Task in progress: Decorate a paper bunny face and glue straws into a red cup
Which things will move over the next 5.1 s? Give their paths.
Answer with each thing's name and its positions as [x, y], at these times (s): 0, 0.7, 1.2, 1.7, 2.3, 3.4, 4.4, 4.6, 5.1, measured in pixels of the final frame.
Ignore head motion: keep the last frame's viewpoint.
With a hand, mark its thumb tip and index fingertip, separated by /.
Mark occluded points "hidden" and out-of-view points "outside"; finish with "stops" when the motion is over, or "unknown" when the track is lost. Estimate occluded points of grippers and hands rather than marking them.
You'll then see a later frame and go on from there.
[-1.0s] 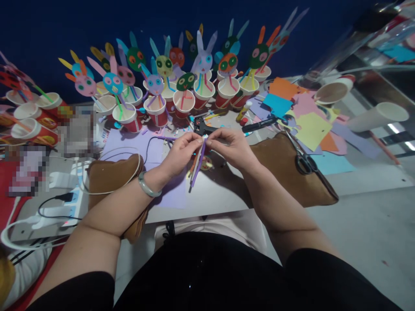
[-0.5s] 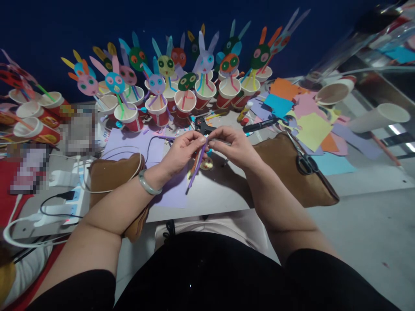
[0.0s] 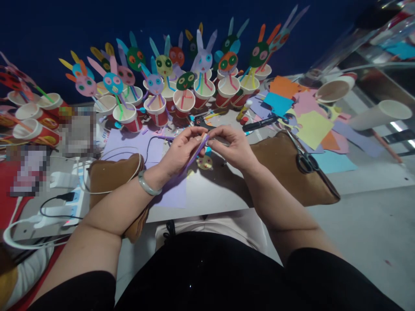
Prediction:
purple and orange straws: [195, 155] [196, 148] [195, 152] [191, 153] [193, 150] [195, 156] [183, 143] [183, 143] [184, 150]
roll of clear tape: hidden [212, 147] [213, 144] [206, 145] [212, 138] [210, 134] [190, 122] [190, 121] [195, 127]
left hand: [204, 136]/[203, 133] [204, 140]/[202, 137] [203, 137]/[201, 138] [200, 132]/[198, 139] [197, 126]/[196, 133] [195, 130]/[196, 132] [178, 115]/[172, 123] [177, 114]/[171, 123] [183, 121]/[174, 130]
right hand: [205, 141]/[208, 141] [202, 151]/[203, 141] [203, 148]/[207, 139] [199, 153]/[203, 143] [210, 141]/[212, 139] [210, 138]/[214, 134] [224, 159]/[223, 159] [228, 156]/[227, 155] [298, 166]/[303, 176]

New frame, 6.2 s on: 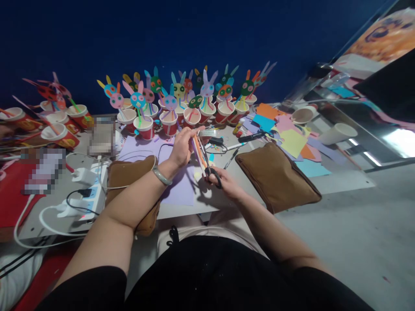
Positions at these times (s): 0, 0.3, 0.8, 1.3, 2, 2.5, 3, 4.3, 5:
purple and orange straws: [200, 151] [200, 154] [200, 153] [202, 150] [202, 152] [202, 153] [203, 152] [203, 155] [203, 161]
roll of clear tape: [209, 133] [210, 135] [211, 133] [212, 132] [212, 134] [212, 138] [213, 135] [215, 143] [223, 145]
black-handled scissors: [207, 162] [207, 160] [206, 158] [208, 157] [207, 157] [207, 157] [209, 157] [280, 156] [278, 154]
left hand: [197, 130]/[190, 137] [198, 130]/[192, 137] [199, 129]/[193, 137] [199, 129]/[194, 136] [201, 129]/[195, 136] [203, 129]/[197, 136] [202, 130]/[196, 136] [206, 132]/[199, 137] [217, 142]/[208, 146]
right hand: [207, 174]/[209, 181] [205, 166]/[205, 174] [204, 164]/[205, 174] [210, 159]/[205, 173] [206, 161]/[203, 172] [207, 162]/[204, 173] [209, 161]/[202, 171] [279, 160]/[287, 158] [213, 149]/[210, 146]

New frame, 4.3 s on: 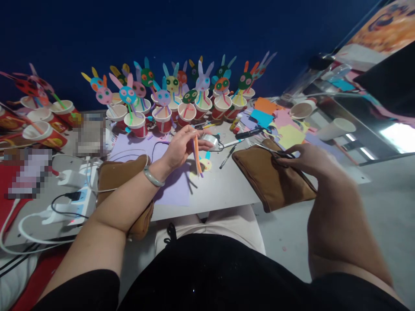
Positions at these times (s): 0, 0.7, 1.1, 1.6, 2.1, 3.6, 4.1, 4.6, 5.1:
purple and orange straws: [197, 154] [198, 160] [200, 159] [207, 150] [211, 145] [203, 155] [210, 154] [213, 149] [209, 150]
roll of clear tape: [209, 142] [218, 143] [220, 143] hidden hidden hidden [222, 131] stops
left hand: [200, 130]/[194, 135] [212, 140]/[203, 144] [212, 142]/[204, 147] [212, 147]/[209, 151] [216, 155]/[214, 157] [204, 135]/[201, 139] [210, 135]/[209, 140] [212, 137]/[206, 141] [212, 135]/[204, 143]
right hand: [276, 157]/[285, 154] [208, 147]/[205, 144] [209, 145]/[211, 145] [211, 140]/[214, 144] [212, 141]/[215, 142] [223, 133]/[221, 128] [206, 150]/[210, 151] [209, 143]/[214, 149] [211, 144]/[211, 148]

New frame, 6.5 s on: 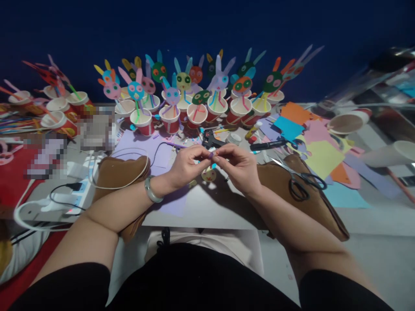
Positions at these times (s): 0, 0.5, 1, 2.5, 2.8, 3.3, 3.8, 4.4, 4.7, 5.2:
purple and orange straws: [211, 161] [211, 162] [209, 165] [203, 146] [204, 144] [209, 139] [227, 141] [155, 155] [178, 161] [205, 167]
left hand: [216, 159]/[212, 161] [218, 167]/[212, 171] [221, 174]/[212, 177] [203, 144]/[200, 151] [208, 141]/[202, 147] [219, 136]/[213, 143] [244, 137]/[231, 134] [161, 136]/[161, 140] [189, 148]/[188, 146] [219, 163]/[215, 164]
right hand: [212, 157]/[214, 156] [217, 151]/[218, 151] [214, 148]/[215, 151] [205, 161]/[204, 161] [207, 158]/[206, 163] [213, 156]/[209, 161] [234, 180]/[219, 175] [293, 176]/[292, 173] [293, 182]/[295, 184] [290, 182]/[298, 182]

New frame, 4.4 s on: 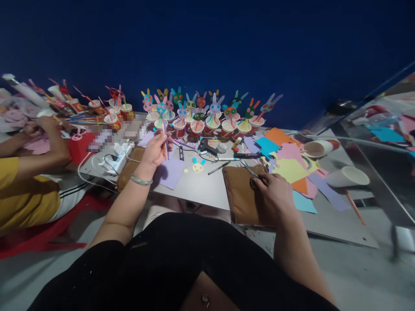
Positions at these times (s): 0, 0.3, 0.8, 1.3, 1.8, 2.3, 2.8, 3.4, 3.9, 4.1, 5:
purple and orange straws: [165, 142] [177, 147] [186, 147] [197, 151] [196, 151] [197, 151] [197, 151] [192, 152] [183, 152] [183, 152] [191, 162]
black-handled scissors: [255, 176] [254, 176] [247, 172] [227, 167] [221, 167] [220, 168] [220, 169] [215, 170] [211, 170] [211, 171] [213, 180]
left hand: [170, 132]/[170, 135] [183, 140]/[183, 141] [190, 144]/[192, 148] [201, 150]/[196, 153] [199, 150]/[194, 156] [201, 151]/[195, 158] [200, 151]/[195, 158] [194, 150]/[190, 157] [191, 151]/[188, 155] [191, 152]/[188, 157] [199, 162]/[196, 170]
right hand: [255, 176]/[258, 175] [253, 179]/[258, 183] [249, 177]/[255, 178] [221, 178]/[234, 172] [219, 179]/[230, 173] [217, 180]/[232, 175] [218, 181]/[233, 178] [211, 180]/[228, 177] [206, 179]/[223, 176] [206, 178]/[224, 176] [209, 186]/[225, 189]

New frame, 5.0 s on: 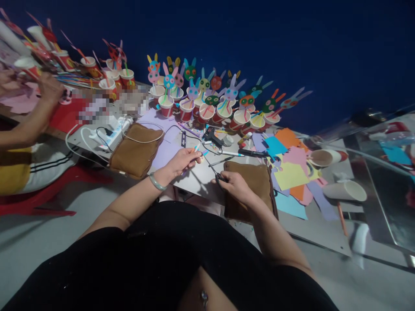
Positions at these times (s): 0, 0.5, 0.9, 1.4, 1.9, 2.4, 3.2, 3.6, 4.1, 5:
purple and orange straws: [195, 151] [200, 156] [204, 156] [211, 158] [208, 157] [200, 157] [185, 145] [186, 141] [192, 160] [234, 181]
black-handled scissors: [216, 174] [221, 179] [227, 182] [233, 182] [230, 180] [221, 180] [241, 171] [249, 174] [249, 173] [265, 189]
left hand: [204, 152]/[199, 160] [208, 157]/[204, 166] [210, 157]/[209, 167] [217, 158]/[216, 168] [213, 157]/[213, 166] [208, 157]/[207, 167] [193, 144]/[197, 142] [200, 134]/[200, 137] [209, 151]/[206, 156] [238, 183]/[234, 178]
right hand: [211, 179]/[226, 184] [215, 185]/[230, 188] [222, 187]/[236, 189] [226, 185]/[239, 191] [222, 185]/[237, 189] [213, 183]/[228, 189] [238, 176]/[244, 180] [249, 178]/[256, 181] [249, 178]/[257, 179] [247, 193]/[243, 189]

